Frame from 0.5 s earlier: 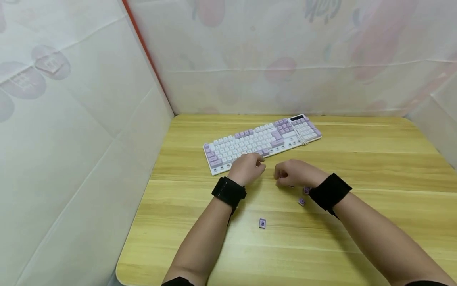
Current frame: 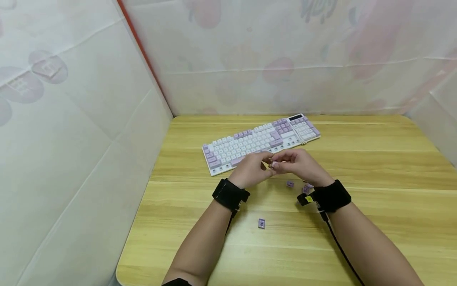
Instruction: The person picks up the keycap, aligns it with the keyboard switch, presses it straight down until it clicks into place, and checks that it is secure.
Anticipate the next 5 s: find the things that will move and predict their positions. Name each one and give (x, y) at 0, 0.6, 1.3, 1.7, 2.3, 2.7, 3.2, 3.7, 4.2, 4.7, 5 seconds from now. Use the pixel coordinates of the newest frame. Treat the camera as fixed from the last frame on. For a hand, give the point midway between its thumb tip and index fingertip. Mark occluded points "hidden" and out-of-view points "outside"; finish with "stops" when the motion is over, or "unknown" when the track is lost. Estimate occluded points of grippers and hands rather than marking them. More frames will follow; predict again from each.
small purple keycap: (272, 165) (280, 160) (292, 171) (288, 167) (253, 167) (232, 169) hidden hidden hidden hidden hidden
left hand: (281, 168) (288, 162) (299, 174) (294, 170) (254, 166) (232, 170) (232, 165) stops
right hand: (277, 164) (287, 160) (297, 171) (292, 168) (297, 162) (297, 162) (297, 163) (293, 165) (291, 165) stops

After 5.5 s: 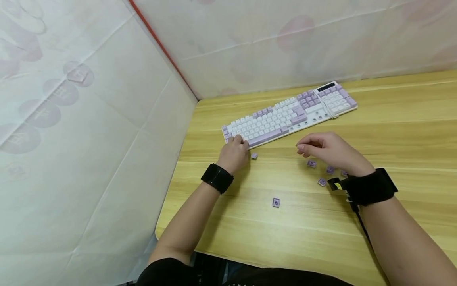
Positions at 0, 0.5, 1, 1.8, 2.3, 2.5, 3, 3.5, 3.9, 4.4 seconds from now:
small purple keycap: (254, 156) (254, 156) (254, 156) (267, 153) (278, 151) (284, 153) (288, 158) (273, 157) (235, 153) (230, 152)
left hand: (249, 147) (250, 148) (251, 149) (263, 159) (288, 154) (294, 157) (300, 161) (281, 160) (242, 155) (234, 153)
right hand: (303, 146) (303, 147) (305, 147) (307, 147) (302, 149) (297, 153) (296, 159) stops

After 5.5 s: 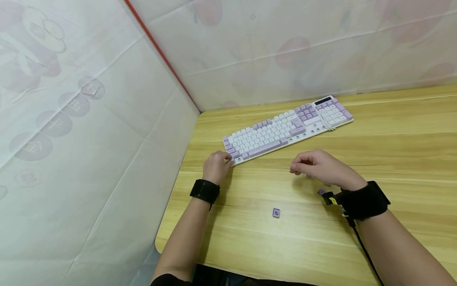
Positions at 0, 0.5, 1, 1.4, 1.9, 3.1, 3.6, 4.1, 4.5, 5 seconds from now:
left hand: (236, 161) (235, 162) (235, 161) (236, 161) (236, 161) (235, 160) (237, 162) (238, 167) (237, 166) (272, 191)
right hand: (297, 169) (296, 169) (296, 169) (295, 169) (295, 170) (295, 170) (295, 170) (294, 171) (300, 166) (313, 157)

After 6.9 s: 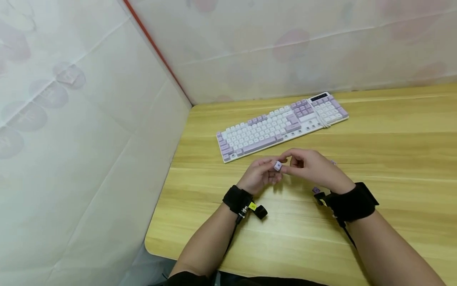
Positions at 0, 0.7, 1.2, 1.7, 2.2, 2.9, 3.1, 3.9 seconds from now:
small purple keycap: (278, 165) (275, 166) (276, 168) (275, 167) (264, 163) (229, 155) (227, 155) hidden
left hand: (286, 162) (283, 164) (282, 165) (280, 167) (275, 162) (225, 148) stops
right hand: (284, 166) (278, 168) (279, 168) (278, 168) (272, 164) (235, 155) stops

